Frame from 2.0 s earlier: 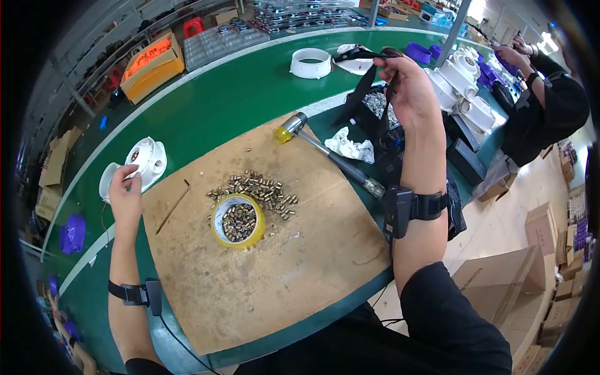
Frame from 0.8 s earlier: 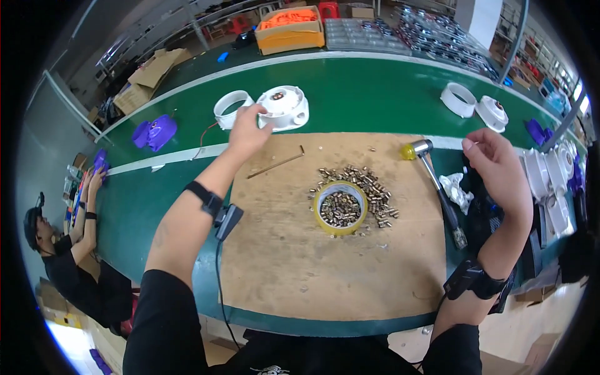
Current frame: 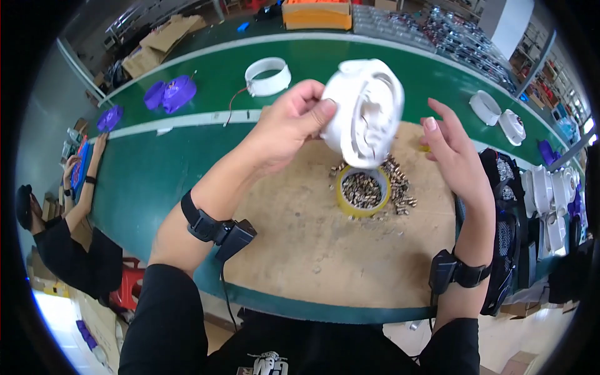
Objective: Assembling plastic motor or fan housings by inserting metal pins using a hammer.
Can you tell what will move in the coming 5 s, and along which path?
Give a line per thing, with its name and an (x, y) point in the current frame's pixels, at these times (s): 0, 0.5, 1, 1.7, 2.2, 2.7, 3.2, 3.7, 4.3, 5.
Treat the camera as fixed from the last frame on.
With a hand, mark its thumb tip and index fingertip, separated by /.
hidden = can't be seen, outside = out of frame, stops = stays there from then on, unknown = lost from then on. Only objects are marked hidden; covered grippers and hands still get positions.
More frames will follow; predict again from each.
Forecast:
white plastic fan housing: (363, 112) (355, 176) (332, 171) (332, 171) (332, 171) (332, 171) (332, 171) (332, 171) (332, 171) (319, 164)
yellow-tipped mallet: (449, 179) (449, 179) (449, 179) (456, 93) (419, 87) (417, 94) (424, 90) (430, 78) (407, 137) (381, 124)
L-shaped hex key: (301, 137) (301, 137) (296, 113) (305, 101) (319, 119) (327, 130) (315, 133) (230, 93) (283, 131) (272, 130)
left hand: (335, 100)/(334, 102) (307, 153)/(307, 159) (289, 118)/(289, 116) (325, 118)/(333, 102) (337, 135)/(345, 129) (340, 150)/(344, 147) (342, 153)/(346, 147) (299, 105)/(307, 97) (294, 130)/(293, 129) (281, 111)/(281, 107)
right hand: (429, 119)/(428, 114) (388, 154)/(403, 168) (438, 142)/(445, 150) (455, 83)/(446, 83) (406, 98)/(412, 86) (410, 118)/(408, 95) (422, 109)/(424, 97) (422, 90)/(427, 89) (401, 134)/(403, 129) (372, 133)/(382, 136)

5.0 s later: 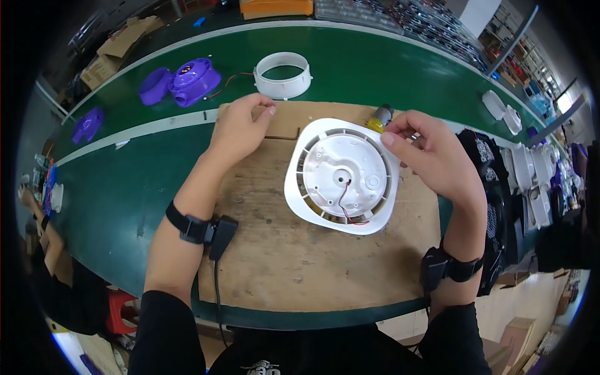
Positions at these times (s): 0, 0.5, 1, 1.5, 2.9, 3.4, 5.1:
white plastic fan housing: (342, 176) (344, 178) (401, 76) (380, 75) (473, 94) stops
purple plastic fan housing: (195, 81) (195, 81) (195, 81) (195, 81) (241, 69) (276, 48) (293, 92)
left hand: (271, 111)/(269, 106) (280, 130)/(281, 126) (282, 129)/(283, 124) (287, 136)/(289, 135) (250, 92)/(233, 83) (276, 109)/(251, 100) (322, 188)/(307, 177)
right hand: (386, 137)/(391, 137) (390, 143)/(396, 155) (436, 87)/(441, 98) (405, 98)/(401, 96) (400, 136)/(403, 129) (413, 127)/(412, 114) (375, 161)/(381, 136)

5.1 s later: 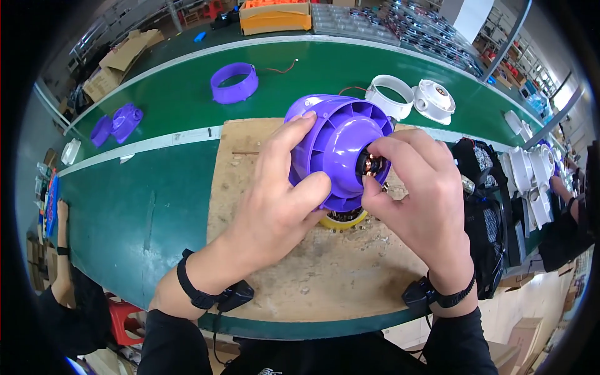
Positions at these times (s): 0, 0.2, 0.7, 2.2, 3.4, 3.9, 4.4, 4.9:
yellow-tipped mallet: (467, 185) (467, 185) (467, 185) (467, 185) (467, 185) (467, 185) (467, 185) (417, 147)
purple plastic fan housing: (339, 152) (339, 157) (349, 178) (325, 86) (396, 91) stops
purple plastic fan housing: (127, 122) (127, 122) (127, 122) (127, 122) (157, 109) (156, 105) (171, 103) (171, 103)
left hand: (328, 202)/(314, 191) (328, 208)/(318, 189) (332, 225)/(314, 204) (324, 105)/(304, 91) (166, 125)/(159, 115) (189, 111)/(177, 97) (216, 113)/(214, 114) (261, 148)/(265, 142)
right hand: (379, 174)/(384, 151) (383, 176)/(380, 150) (392, 192)/(386, 169) (458, 140)/(468, 135) (397, 140)/(401, 138) (401, 139)/(406, 138) (413, 133)/(417, 132) (442, 133)/(438, 136)

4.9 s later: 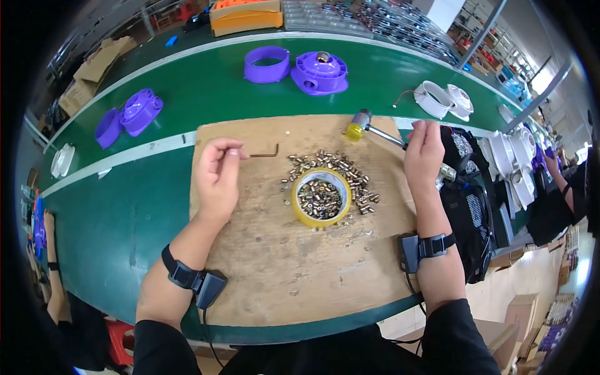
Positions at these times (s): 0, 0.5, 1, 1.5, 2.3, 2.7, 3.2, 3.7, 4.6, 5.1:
yellow-tipped mallet: (394, 140) (384, 135) (382, 129) (381, 129) (372, 128) (383, 131) (394, 113) (397, 92) (410, 130) (395, 127)
left hand: (235, 151)/(239, 144) (234, 154)/(238, 148) (238, 155)/(242, 150) (242, 154)/(247, 151) (236, 156)/(241, 153) (242, 157)/(247, 152) (211, 280)/(209, 269) (246, 324)/(243, 320) (253, 278)/(254, 265) (268, 317)/(271, 302)
right hand: (418, 122)/(415, 126) (390, 141)/(397, 139) (393, 145)/(397, 139) (390, 145)/(397, 143) (385, 155)/(387, 147) (390, 151)/(394, 146) (396, 131)/(400, 117) (400, 112)/(404, 99) (406, 145)/(409, 130) (394, 142)/(396, 128)

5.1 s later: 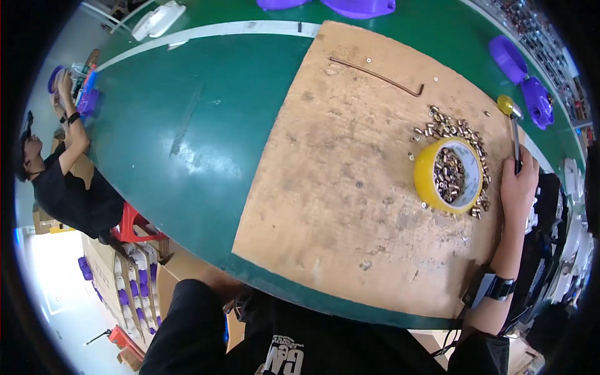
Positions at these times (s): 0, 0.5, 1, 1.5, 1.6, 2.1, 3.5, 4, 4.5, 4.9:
yellow-tipped mallet: (516, 141) (511, 125) (513, 106) (517, 96) (515, 91) (523, 111) (512, 136) stops
left hand: (299, 259)/(311, 244) (299, 268)/(302, 262) (272, 260)/(264, 255) (264, 308)/(262, 305) (267, 305)/(264, 302) (147, 284)/(165, 269) (314, 55)/(323, 35) (386, 116)/(390, 101) (390, 119)/(390, 88) (380, 110)/(362, 74)
right hand: (514, 157)/(521, 144) (506, 141)/(513, 133) (508, 119)/(515, 112) (513, 112)/(519, 107) (515, 110)/(521, 106) (516, 127)/(524, 120) (508, 159)/(516, 146) stops

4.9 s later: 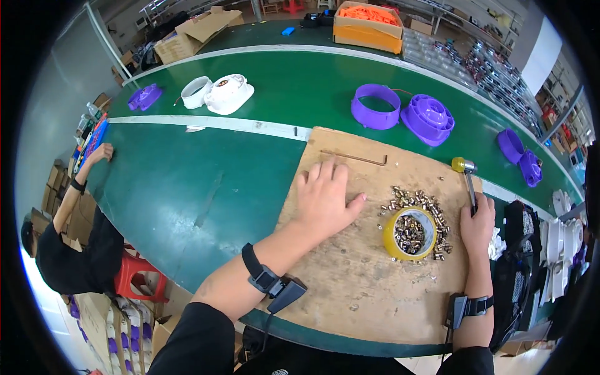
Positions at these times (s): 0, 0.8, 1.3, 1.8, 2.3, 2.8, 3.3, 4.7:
white plastic fan housing: (229, 94) (229, 94) (229, 94) (229, 94) (229, 94) (229, 94) (229, 94) (412, 169)
left hand: (358, 196)/(344, 170) (367, 205)/(368, 198) (370, 204)/(369, 198) (369, 206)/(368, 201) (368, 205)/(367, 200) (358, 205)/(359, 201) (346, 173)/(345, 169) (366, 199)/(371, 193)
right hand: (471, 207)/(476, 196) (467, 208)/(473, 194) (470, 206)/(476, 194) (470, 207)/(476, 194) (469, 206)/(474, 194) (462, 208)/(469, 199) (464, 209)/(471, 200) (461, 194)/(466, 169)

